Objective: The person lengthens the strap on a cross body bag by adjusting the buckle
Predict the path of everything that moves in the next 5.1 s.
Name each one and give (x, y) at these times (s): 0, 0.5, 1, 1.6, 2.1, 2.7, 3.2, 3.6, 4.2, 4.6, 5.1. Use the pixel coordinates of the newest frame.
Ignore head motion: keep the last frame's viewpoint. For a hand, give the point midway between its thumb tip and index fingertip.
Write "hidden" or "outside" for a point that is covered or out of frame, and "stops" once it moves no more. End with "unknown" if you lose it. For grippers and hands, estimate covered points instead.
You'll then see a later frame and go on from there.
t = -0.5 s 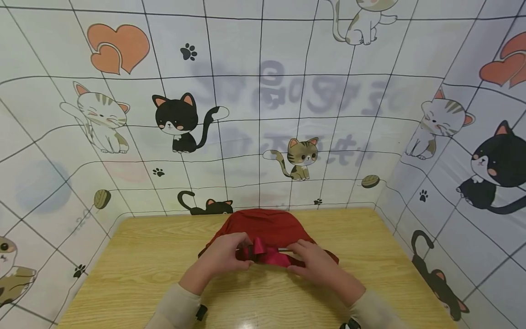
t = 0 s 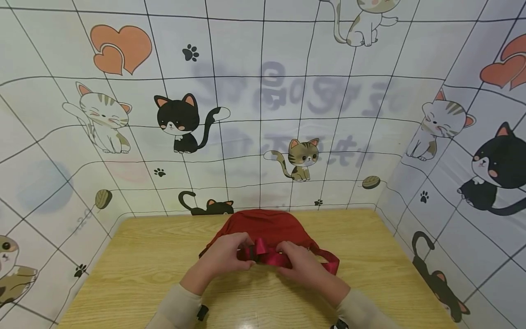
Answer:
left hand: (256, 258) (256, 258) (255, 258) (250, 255) (246, 254) (240, 252) (242, 252) (245, 253) (253, 255) (256, 254) (246, 255)
right hand: (280, 262) (280, 260) (281, 258) (299, 255) (308, 253) (314, 251) (311, 254) (297, 252) (255, 253) (258, 255) (262, 255)

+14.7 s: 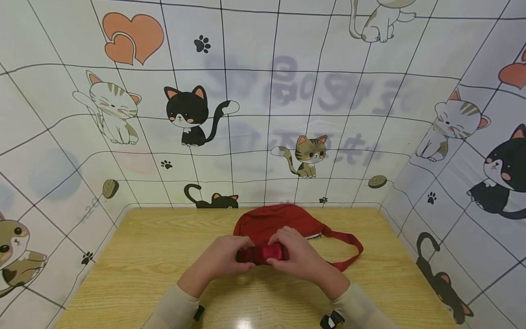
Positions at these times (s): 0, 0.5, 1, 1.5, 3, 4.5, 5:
left hand: (256, 260) (255, 259) (255, 258) (254, 258) (253, 258) (246, 254) (244, 254)
right hand: (272, 254) (277, 253) (282, 251) (288, 256) (289, 255) (305, 249) (311, 249)

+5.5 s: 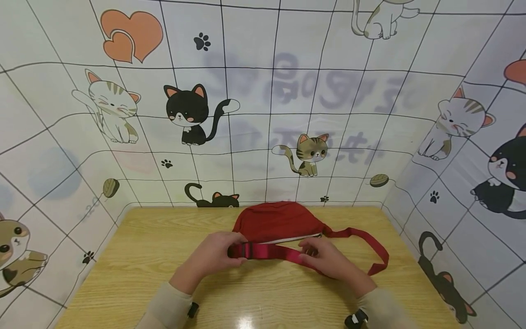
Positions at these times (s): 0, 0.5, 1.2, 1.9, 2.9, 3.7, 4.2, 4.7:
left hand: (249, 254) (251, 254) (254, 253) (242, 252) (227, 245) (218, 245) (213, 246) (211, 247)
right hand: (302, 251) (264, 252) (257, 253) (256, 250) (277, 243) (273, 251) (265, 258) (262, 261)

